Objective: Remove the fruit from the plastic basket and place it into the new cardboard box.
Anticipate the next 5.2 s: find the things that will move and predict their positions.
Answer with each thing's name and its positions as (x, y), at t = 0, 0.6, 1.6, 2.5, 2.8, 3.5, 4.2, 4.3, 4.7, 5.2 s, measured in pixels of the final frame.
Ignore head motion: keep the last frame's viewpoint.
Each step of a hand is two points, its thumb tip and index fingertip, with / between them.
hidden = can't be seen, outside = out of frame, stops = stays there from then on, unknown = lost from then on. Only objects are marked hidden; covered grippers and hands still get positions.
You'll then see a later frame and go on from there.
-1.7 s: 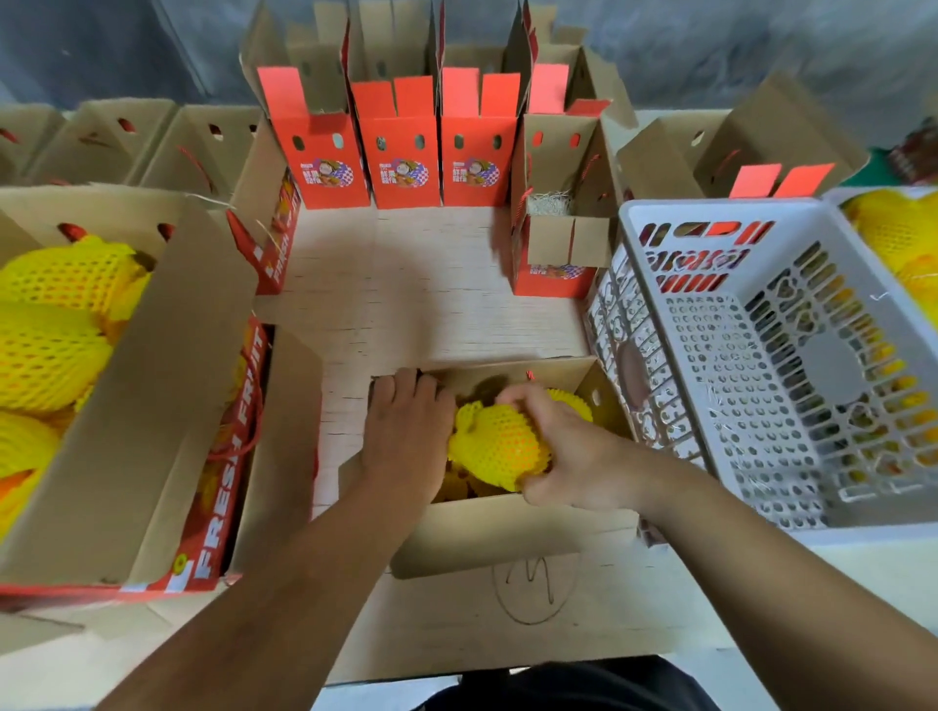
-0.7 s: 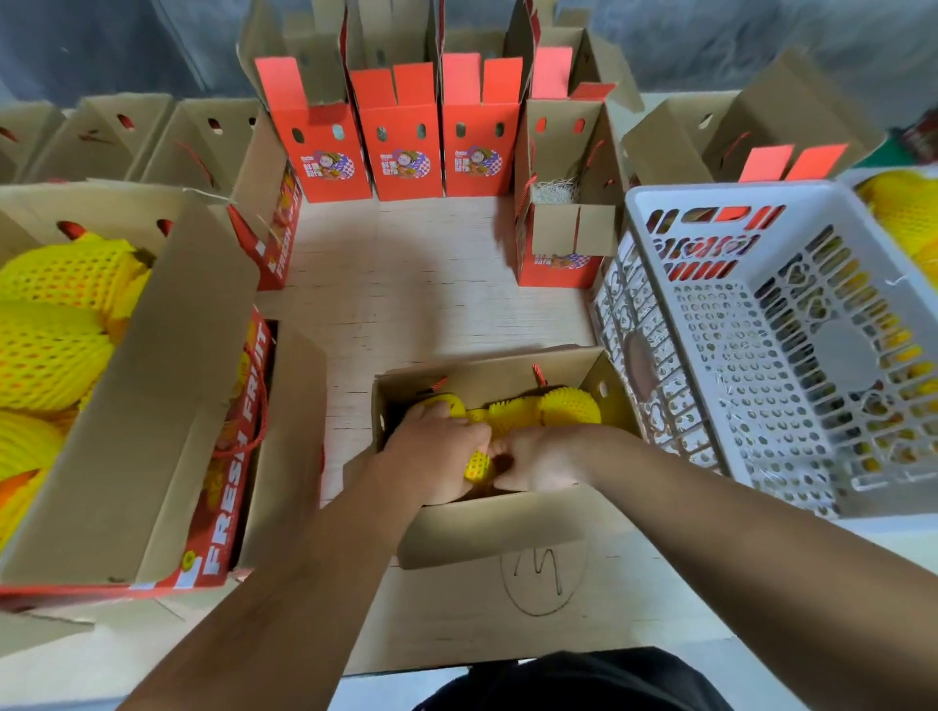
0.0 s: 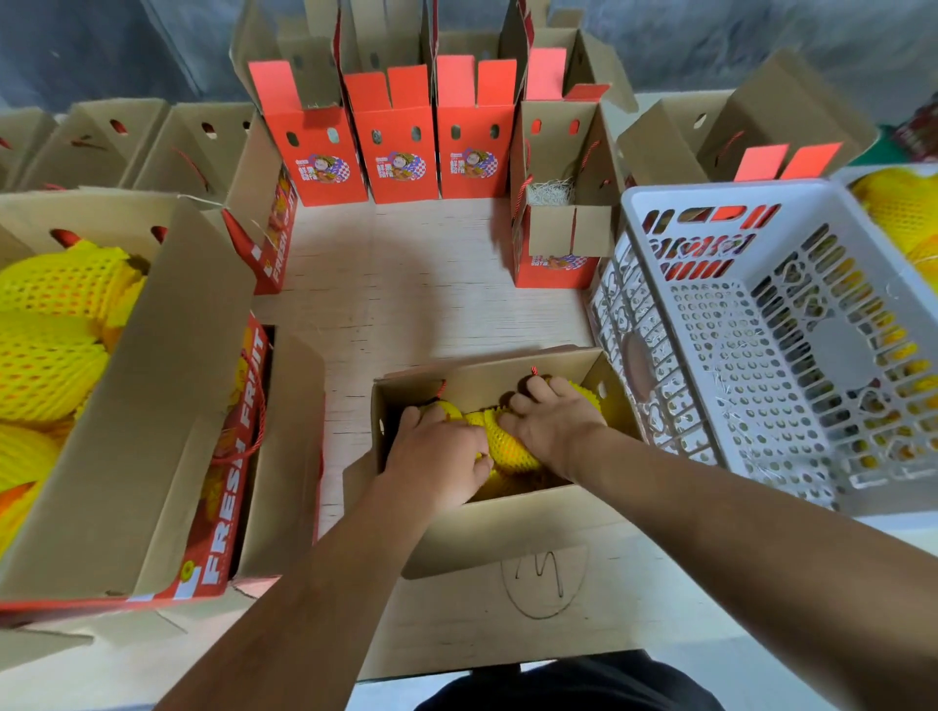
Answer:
fruit in yellow foam net: (509, 440) (501, 425) (503, 422) hidden hidden hidden (547, 427) (547, 427) hidden hidden
fruit in yellow foam net: hidden hidden hidden hidden hidden outside (884, 349) (805, 365) (531, 396) (497, 454)
fruit in yellow foam net: hidden hidden hidden hidden outside outside outside (921, 352) (599, 375) (563, 440)
left hand: (495, 454)/(482, 445) (495, 476)/(481, 451) (466, 465)/(459, 440) outside outside outside (864, 301)/(909, 302) (775, 316)/(839, 335) (541, 345)/(519, 336) (516, 442)/(509, 444)
right hand: (538, 442)/(494, 411) (496, 437)/(510, 391) (475, 471)/(476, 470) outside outside outside outside (860, 365)/(894, 328) (571, 386)/(587, 336) (555, 473)/(542, 419)

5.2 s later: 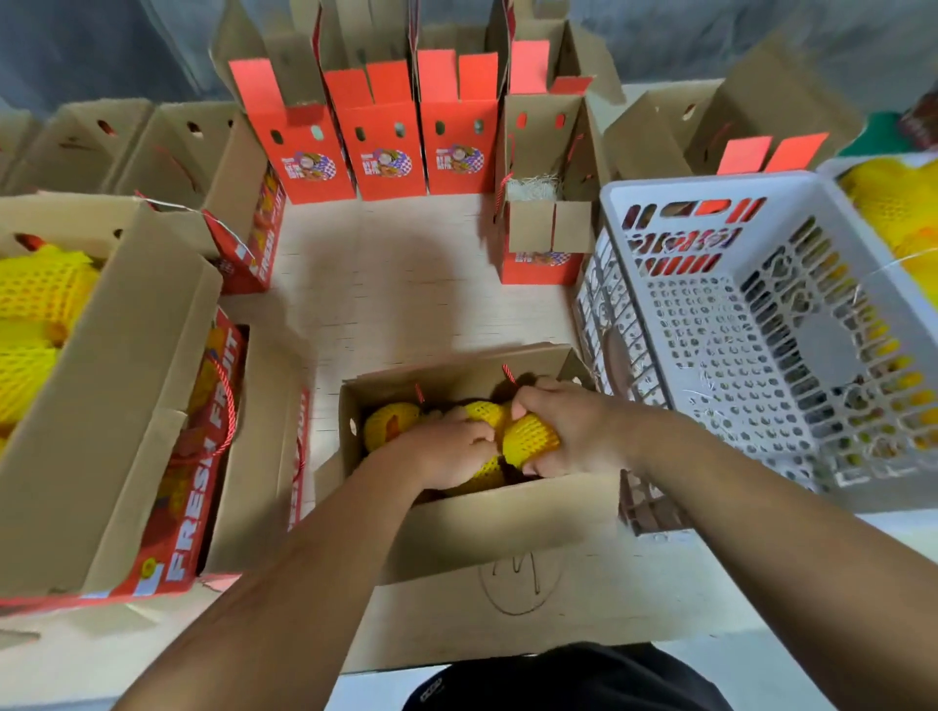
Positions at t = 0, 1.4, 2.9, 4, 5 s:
left hand: (490, 440)/(485, 442) (565, 394)/(565, 404) outside outside outside
right hand: (523, 471)/(513, 418) (562, 420)/(546, 384) outside outside outside

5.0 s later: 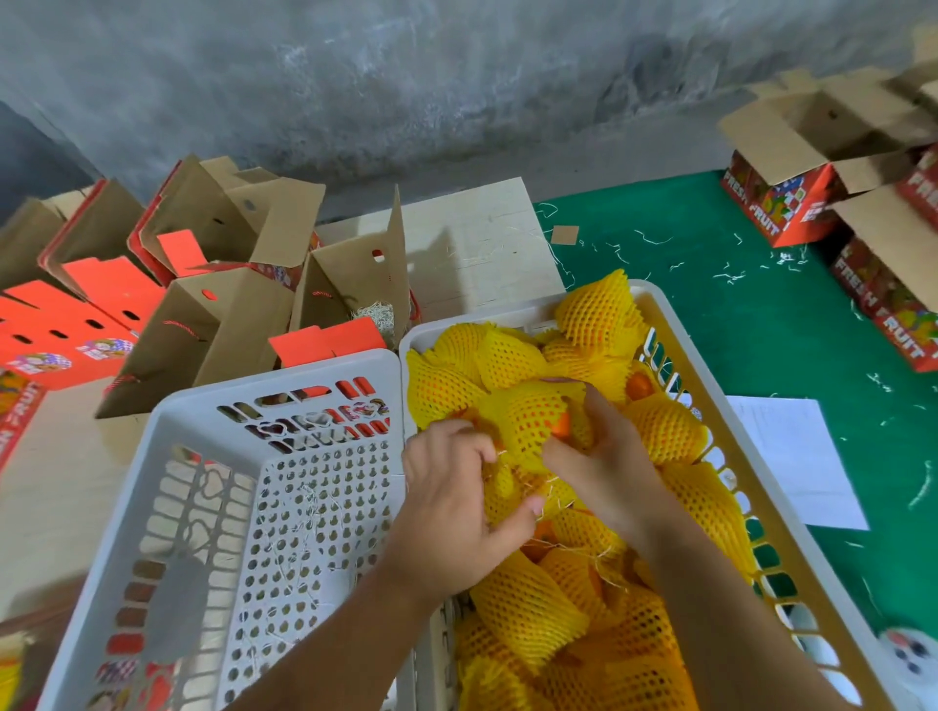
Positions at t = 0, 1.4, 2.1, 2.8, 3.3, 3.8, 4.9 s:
fruit in yellow foam net: (495, 491) outside outside outside stops
fruit in yellow foam net: (536, 421) outside outside outside stops
fruit in yellow foam net: hidden hidden hidden hidden (688, 552) (652, 517) outside
left hand: (534, 493)/(497, 452) outside outside outside/(13, 710) (520, 628)/(533, 617) (509, 628)/(531, 617) outside
right hand: (540, 443)/(531, 397) outside outside outside (571, 586)/(567, 510) (612, 524)/(622, 470) outside

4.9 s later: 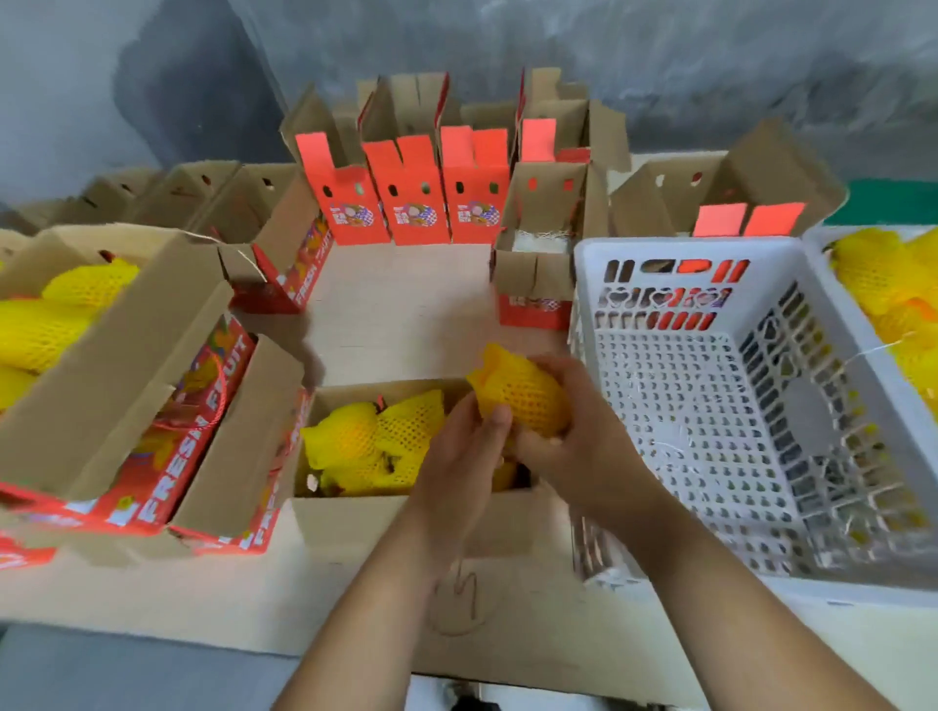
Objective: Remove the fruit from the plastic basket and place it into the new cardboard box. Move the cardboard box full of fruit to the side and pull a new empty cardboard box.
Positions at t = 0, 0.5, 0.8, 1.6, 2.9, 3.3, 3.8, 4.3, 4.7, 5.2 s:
open cardboard fruit box: (415, 462) (422, 458) (443, 457) (303, 422) (283, 421) stops
red cardboard box with shredded paper lining: (545, 246) (545, 246) (545, 246) (545, 246) (444, 252) (494, 397) (482, 438) (479, 428) (453, 442) (463, 498)
fruit in yellow foam net: (520, 391) (303, 375) stops
left hand: (504, 402)/(520, 401) (414, 466)/(411, 461) (392, 504)/(394, 487) (359, 452)/(339, 413) (444, 397)/(446, 388) (409, 366)/(385, 356) (456, 496)/(451, 468) (463, 486)/(450, 471) (462, 514)/(439, 503) (483, 563)/(449, 547)
right hand: (508, 426)/(524, 363) (459, 464)/(489, 396) (479, 477)/(525, 497) (369, 405)/(380, 402) (461, 256)/(449, 249) (488, 483)/(483, 478) (535, 552)/(529, 530) (593, 507)/(622, 442) (561, 432)/(561, 369) (537, 467)/(519, 420)

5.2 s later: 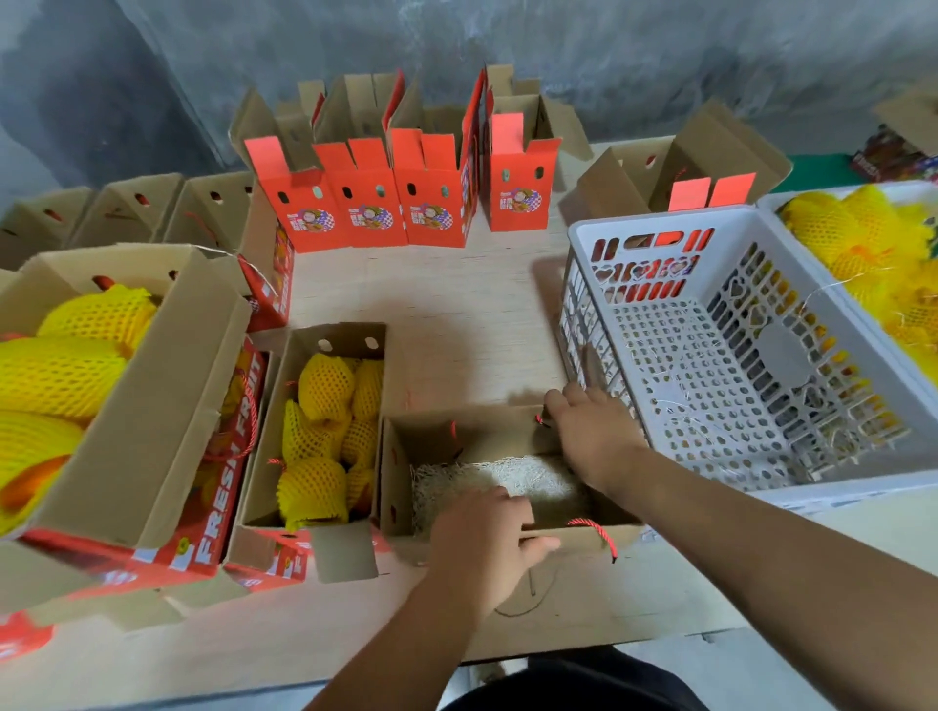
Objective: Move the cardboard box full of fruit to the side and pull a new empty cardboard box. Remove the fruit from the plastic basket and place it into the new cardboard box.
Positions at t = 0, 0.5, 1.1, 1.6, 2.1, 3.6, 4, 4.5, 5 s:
red cardboard box with shredded paper lining: (506, 481) (495, 460) stops
fruit in yellow foam net: hidden outside outside outside outside (918, 297) (689, 379) (470, 468) (443, 475)
fruit in yellow foam net: hidden outside outside outside outside outside (831, 359) (517, 475) (539, 465)
left hand: (559, 531)/(518, 525) (621, 389)/(636, 400) outside (935, 312)/(931, 309) outside/(933, 269) outside (775, 359)/(691, 341) (466, 431)/(465, 445) (563, 405)/(574, 400)
right hand: (582, 436)/(555, 396) (632, 399)/(612, 372) outside outside outside/(937, 265) outside (851, 347)/(827, 316) (503, 458)/(505, 459) (591, 419)/(572, 395)

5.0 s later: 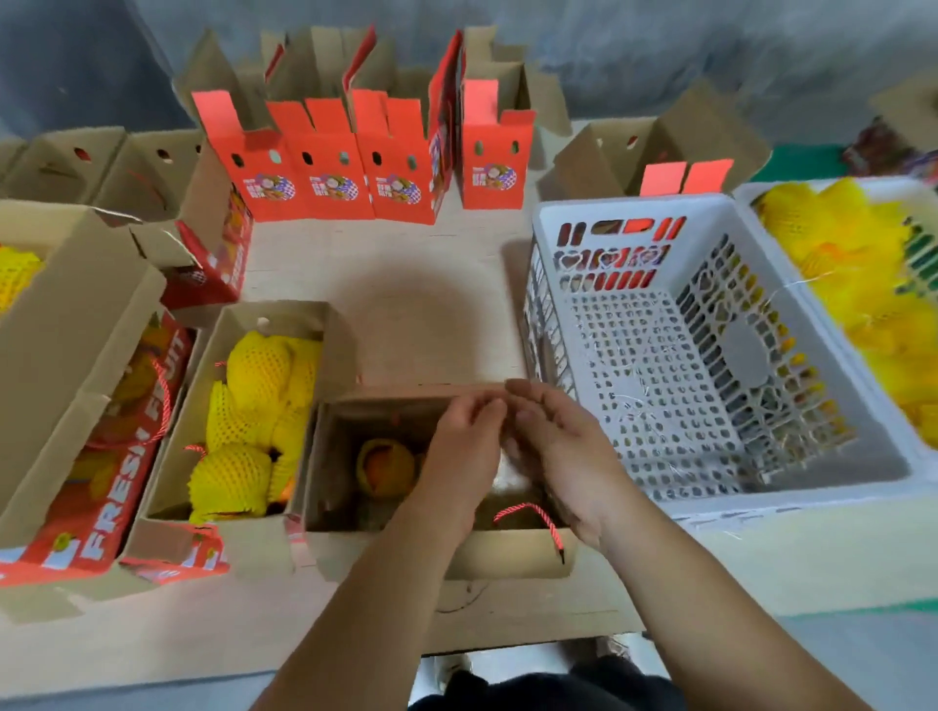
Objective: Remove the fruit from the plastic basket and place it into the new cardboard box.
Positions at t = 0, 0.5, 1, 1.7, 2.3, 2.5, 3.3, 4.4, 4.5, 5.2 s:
fruit in yellow foam net: hidden hidden (852, 280) (868, 284) (898, 308) (902, 308) (922, 272) (465, 418) (486, 428) hidden
fruit in yellow foam net: hidden hidden (821, 219) (928, 213) (865, 228) (850, 229) outside (525, 396) (533, 403) (476, 461)
left hand: (497, 400)/(510, 395) (919, 310)/outside (896, 321)/(885, 317) outside/(885, 260) outside/(882, 271) (936, 327)/(889, 267) outside/(904, 239) (492, 427)/(456, 392) (515, 448)/(475, 394) (485, 435)/(492, 410)
right hand: (523, 417)/(506, 390) (915, 330)/(921, 299) (851, 270)/(872, 240) outside/(903, 216) (856, 236)/(881, 194) (828, 237)/(852, 211) outside (551, 361)/(548, 362) (562, 368)/(576, 379) (484, 410)/(485, 423)

